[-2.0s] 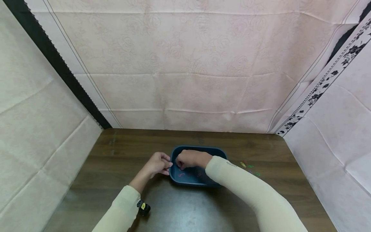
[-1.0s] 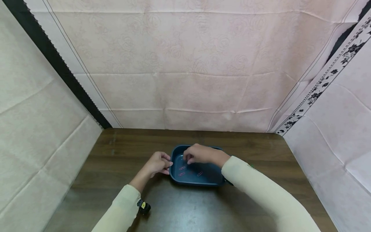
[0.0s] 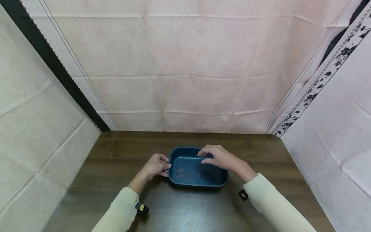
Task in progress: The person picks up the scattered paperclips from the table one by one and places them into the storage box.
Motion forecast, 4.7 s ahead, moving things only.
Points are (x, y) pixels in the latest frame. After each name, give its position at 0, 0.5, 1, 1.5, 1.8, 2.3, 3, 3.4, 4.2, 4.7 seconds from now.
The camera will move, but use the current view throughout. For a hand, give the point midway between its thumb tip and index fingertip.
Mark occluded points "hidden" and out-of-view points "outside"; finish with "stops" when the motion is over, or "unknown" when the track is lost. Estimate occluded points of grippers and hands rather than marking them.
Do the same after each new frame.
right hand: (198, 159) (214, 159) (231, 160) (244, 163) (248, 165) (253, 171) stops

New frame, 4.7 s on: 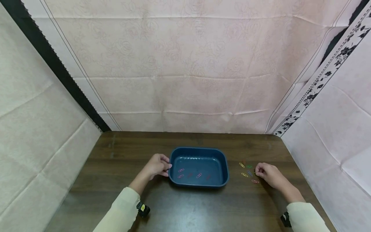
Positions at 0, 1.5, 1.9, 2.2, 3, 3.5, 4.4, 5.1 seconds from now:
green paperclip: (255, 172) (240, 161) (231, 157) (226, 156) (208, 158) (200, 161) (189, 168) (189, 168)
right hand: (255, 173) (240, 160) (231, 157) (226, 157) (207, 158) (200, 162) (188, 168) (186, 168)

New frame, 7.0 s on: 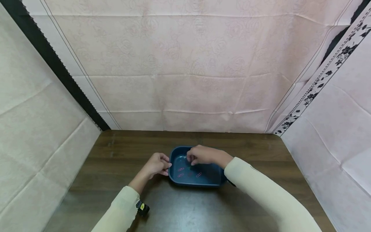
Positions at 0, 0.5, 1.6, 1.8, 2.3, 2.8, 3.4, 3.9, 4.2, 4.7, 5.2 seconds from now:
right hand: (189, 163) (193, 162) (213, 159) (218, 159) (231, 157) (243, 159) (248, 163) (248, 165) stops

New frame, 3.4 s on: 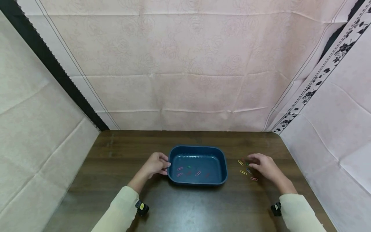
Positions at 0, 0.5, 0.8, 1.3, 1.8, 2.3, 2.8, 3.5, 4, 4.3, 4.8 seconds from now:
green paperclip: (248, 165) (248, 165) (248, 165) (248, 164) (248, 164) (247, 164) (248, 164) (246, 162) (240, 157) (235, 156) (228, 154)
right hand: (247, 161) (247, 164) (247, 163) (247, 164) (247, 164) (247, 165) (247, 164) (246, 161) (239, 158) (234, 156) (228, 155)

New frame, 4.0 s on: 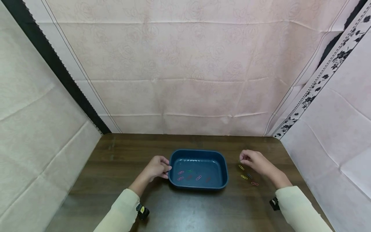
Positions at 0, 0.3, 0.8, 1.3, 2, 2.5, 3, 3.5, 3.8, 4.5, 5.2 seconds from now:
green paperclip: (241, 161) (236, 160) (229, 158) (221, 159) (211, 163) (205, 168) (201, 169) (199, 171) stops
right hand: (240, 161) (235, 160) (228, 158) (221, 159) (211, 163) (204, 167) (199, 169) (197, 171) (196, 172) (197, 171) (202, 165)

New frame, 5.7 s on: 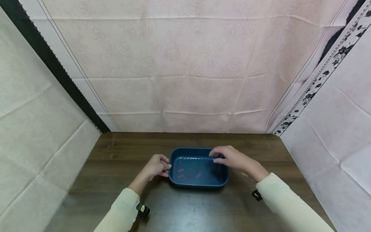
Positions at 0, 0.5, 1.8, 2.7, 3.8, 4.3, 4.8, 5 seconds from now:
red paperclip: hidden hidden (245, 162) (243, 162) (240, 157) (234, 155) (226, 154) (223, 156)
right hand: (210, 159) (223, 154) (243, 158) (243, 162) (239, 157) (233, 154) (225, 155) (223, 156)

